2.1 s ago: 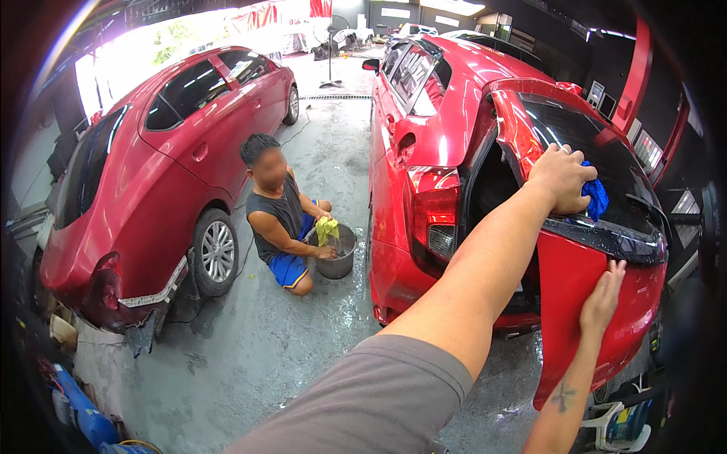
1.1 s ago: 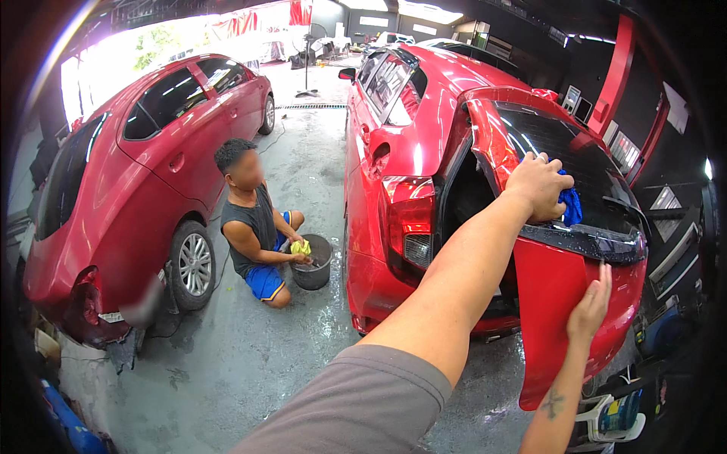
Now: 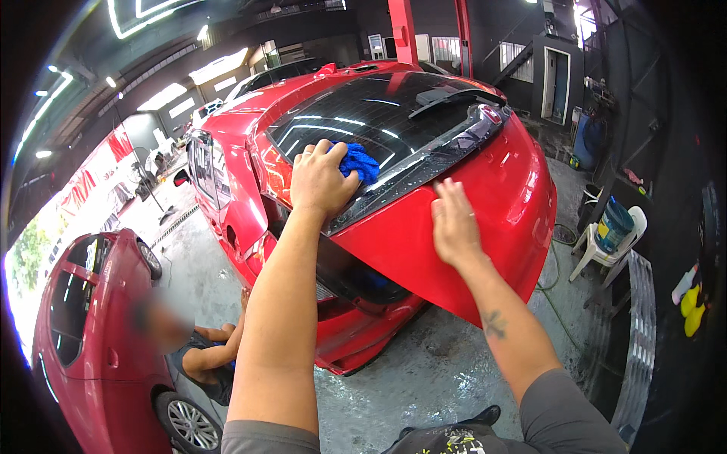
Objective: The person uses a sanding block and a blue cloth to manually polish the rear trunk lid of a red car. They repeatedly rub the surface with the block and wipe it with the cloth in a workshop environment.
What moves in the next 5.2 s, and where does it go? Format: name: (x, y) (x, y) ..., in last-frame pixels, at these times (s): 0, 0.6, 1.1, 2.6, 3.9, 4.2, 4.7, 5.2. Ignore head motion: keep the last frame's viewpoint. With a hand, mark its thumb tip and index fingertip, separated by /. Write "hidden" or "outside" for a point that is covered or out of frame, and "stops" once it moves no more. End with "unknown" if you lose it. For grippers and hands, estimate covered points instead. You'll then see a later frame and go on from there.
blue microfiber cloth: (357, 163) (356, 164) (354, 163) (343, 163) (407, 205) (460, 220) (500, 233) (539, 228)
small grey sanding block: (444, 188) (380, 247) (419, 271) (484, 242) hidden hidden hidden hidden
red trunk lid with rear window: (426, 166) (425, 168) (432, 161) (427, 161) (437, 161) (434, 152) (438, 153) (445, 162)
left hand: (353, 172)/(344, 153) (353, 172)/(342, 156) (349, 172)/(339, 153) (339, 172)/(331, 151) (394, 223)/(409, 188) (457, 237)/(463, 210) (500, 247)/(503, 227) (545, 242)/(547, 231)
right hand: (426, 209)/(435, 186) (376, 291)/(369, 257) (412, 310)/(410, 277) (463, 275)/(470, 248) (552, 428)/(551, 431) (569, 409)/(565, 416) (597, 348)/(592, 350) (595, 278)/(592, 279)

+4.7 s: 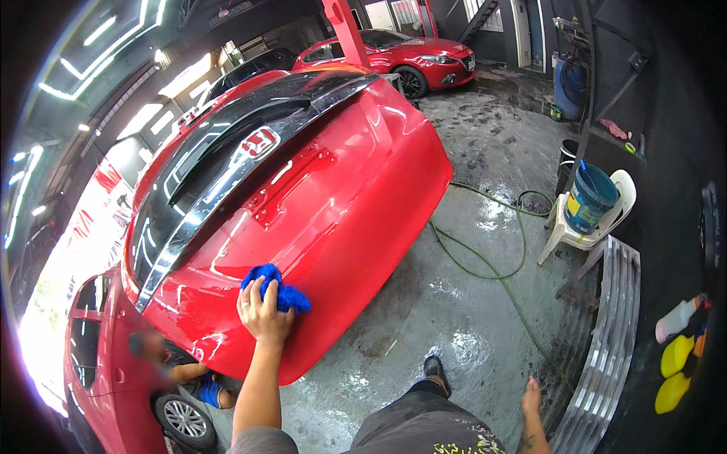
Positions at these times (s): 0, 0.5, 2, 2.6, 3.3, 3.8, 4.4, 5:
blue microfiber cloth: (275, 288) (389, 251) (592, 220) (568, 151) (353, 207) (316, 221) (242, 291) (215, 309)
small grey sanding block: hidden hidden hidden hidden (340, 161) (336, 176) (422, 178) (260, 239)
red trunk lid with rear window: (278, 176) (273, 190) (271, 183) (271, 183) (271, 183) (267, 195) (257, 207) (261, 202)
left hand: (283, 301)/(273, 284) (402, 267)/(401, 254) (507, 249)/(493, 250) (478, 329)/(464, 333) (396, 295)/(366, 296) (359, 224)/(324, 199) (259, 306)/(247, 282) (232, 330)/(216, 305)
right hand: (531, 378)/(530, 376) (528, 293)/(530, 288) (591, 212)/(592, 213) (569, 141)/(568, 142) (347, 186)/(331, 156) (338, 186)/(325, 168) (411, 175)/(418, 164) (269, 265)/(257, 244)

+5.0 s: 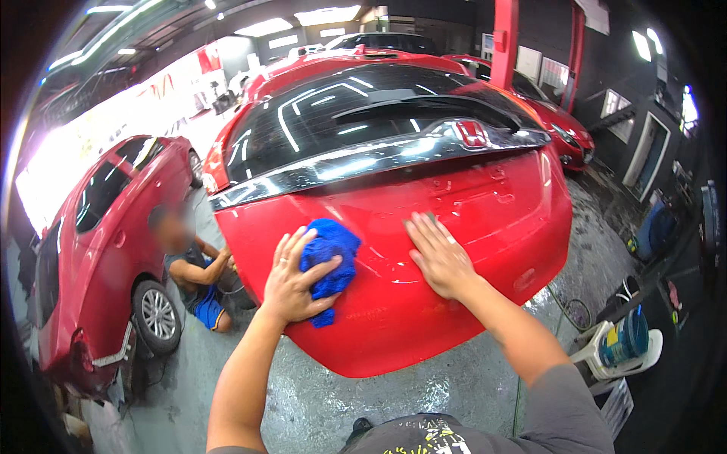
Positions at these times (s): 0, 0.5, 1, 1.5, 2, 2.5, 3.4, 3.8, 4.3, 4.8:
blue microfiber cloth: (329, 263) (330, 261) (298, 252) (296, 247) (320, 237) (471, 246) (315, 279) (299, 279) stops
small grey sanding block: (421, 224) (420, 187) (414, 201) (403, 192) (518, 234) (521, 369) (442, 257) (392, 253) (405, 244) (466, 226)
left hand: (332, 295)/(338, 262) (332, 291)/(338, 259) (312, 271)/(299, 241) (311, 265)/(293, 235) (341, 247)/(332, 213) (490, 262)/(485, 234) (320, 312)/(321, 276) (310, 305)/(308, 273) (306, 305)/(304, 274) (303, 306)/(301, 275)
right hand: (415, 254)/(413, 225) (408, 221)/(412, 193) (398, 223)/(399, 199) (375, 220)/(375, 195) (520, 250)/(517, 233) (531, 366)/(531, 361) (451, 263)/(446, 243) (402, 273)/(399, 248) (402, 265)/(407, 239) (459, 242)/(464, 223)

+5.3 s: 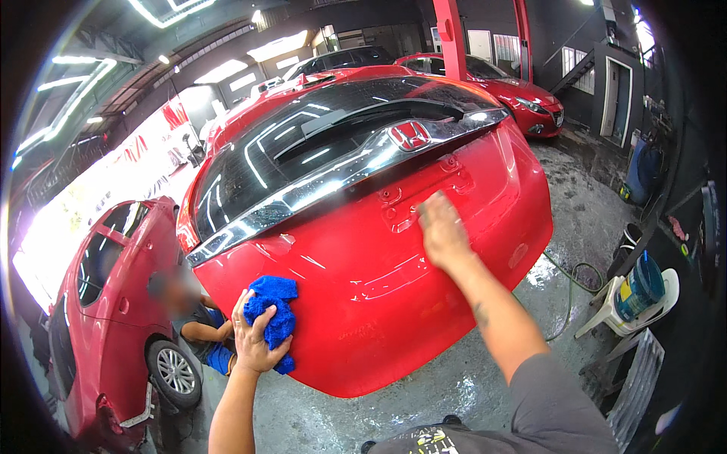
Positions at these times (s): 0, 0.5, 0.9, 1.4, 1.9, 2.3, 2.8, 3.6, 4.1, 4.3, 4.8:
small grey sanding block: (432, 205) (418, 250) (460, 236) (306, 261) (313, 269) (306, 264) (326, 229) (335, 219) (321, 245) (357, 211) (401, 261)
red trunk lid with rear window: (378, 184) (365, 193) (365, 191) (344, 205) (340, 203) (341, 201) (343, 201) (338, 205) (349, 198) (353, 195) (360, 193)
right hand: (424, 217)/(431, 200) (415, 266)/(415, 253) (445, 257)/(444, 243) (299, 283)/(300, 257) (297, 291)/(296, 265) (293, 288)/(292, 261) (314, 253)/(320, 228) (321, 241)/(332, 214) (316, 255)/(326, 226) (342, 232)/(356, 207) (382, 278)/(389, 249)

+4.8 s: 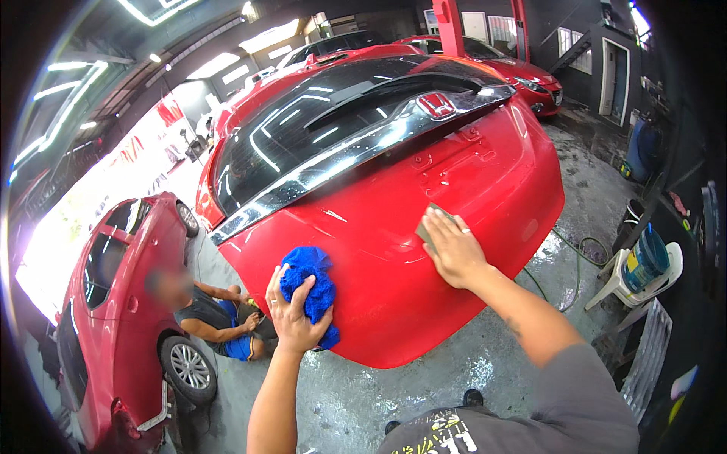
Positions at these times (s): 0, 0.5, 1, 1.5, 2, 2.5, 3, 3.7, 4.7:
blue microfiber cloth: (309, 287) (308, 288) (311, 286) (308, 285) (308, 284) (310, 285) (400, 257) (443, 242) (263, 159)
small grey sanding block: (435, 224) (372, 208) (479, 207) (469, 199) (488, 181) (336, 223) (544, 278) (550, 304) (349, 257)
red trunk lid with rear window: (395, 157) (391, 156) (396, 158) (406, 155) (407, 152) (399, 155) (386, 164) (388, 163) (357, 175)
left hand: (325, 308)/(311, 279) (325, 306)/(311, 276) (325, 308)/(311, 279) (324, 306)/(310, 275) (324, 306)/(311, 277) (328, 306)/(315, 281) (423, 265)/(410, 249) (446, 276)/(446, 239) (282, 170)/(258, 146)
right hand: (418, 242)/(422, 213) (362, 228)/(366, 197) (460, 237)/(456, 221) (449, 221)/(452, 200) (479, 196)/(480, 182) (332, 246)/(336, 216) (555, 276)/(545, 271) (551, 304)/(553, 297) (356, 296)/(340, 269)

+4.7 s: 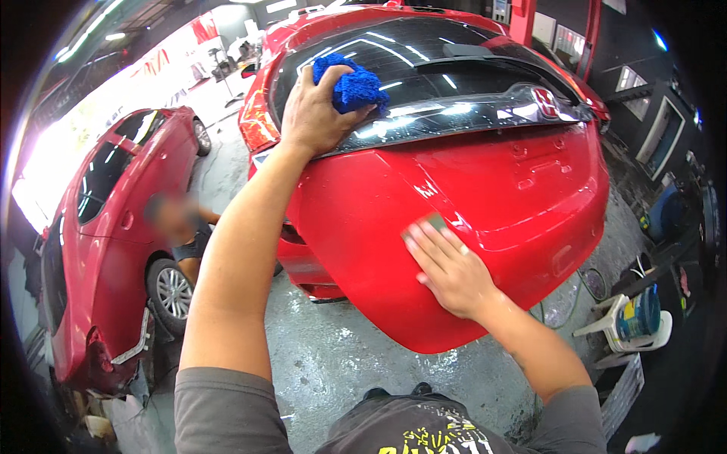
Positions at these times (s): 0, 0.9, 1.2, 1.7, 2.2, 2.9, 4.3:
blue microfiber cloth: (350, 85) (319, 98) (322, 98) (316, 100) (322, 99) (315, 100) (314, 102)
small grey sanding block: (426, 229) (413, 277) (351, 224) (375, 275) (363, 266) (298, 193) (390, 160)
red trunk lid with rear window: (460, 142) (410, 153) (405, 154) (389, 154) (385, 152) (374, 153) (392, 143)
left hand: (369, 105)/(349, 68) (325, 127)/(316, 79) (329, 128)/(317, 78) (324, 129)/(312, 78) (334, 127)/(316, 76) (330, 130)/(313, 78) (323, 130)/(311, 82)
right hand: (421, 275)/(413, 240) (399, 313)/(391, 277) (346, 277)/(337, 235) (367, 326)/(358, 286) (356, 313)/(348, 274) (291, 241)/(288, 201) (379, 187)/(387, 155)

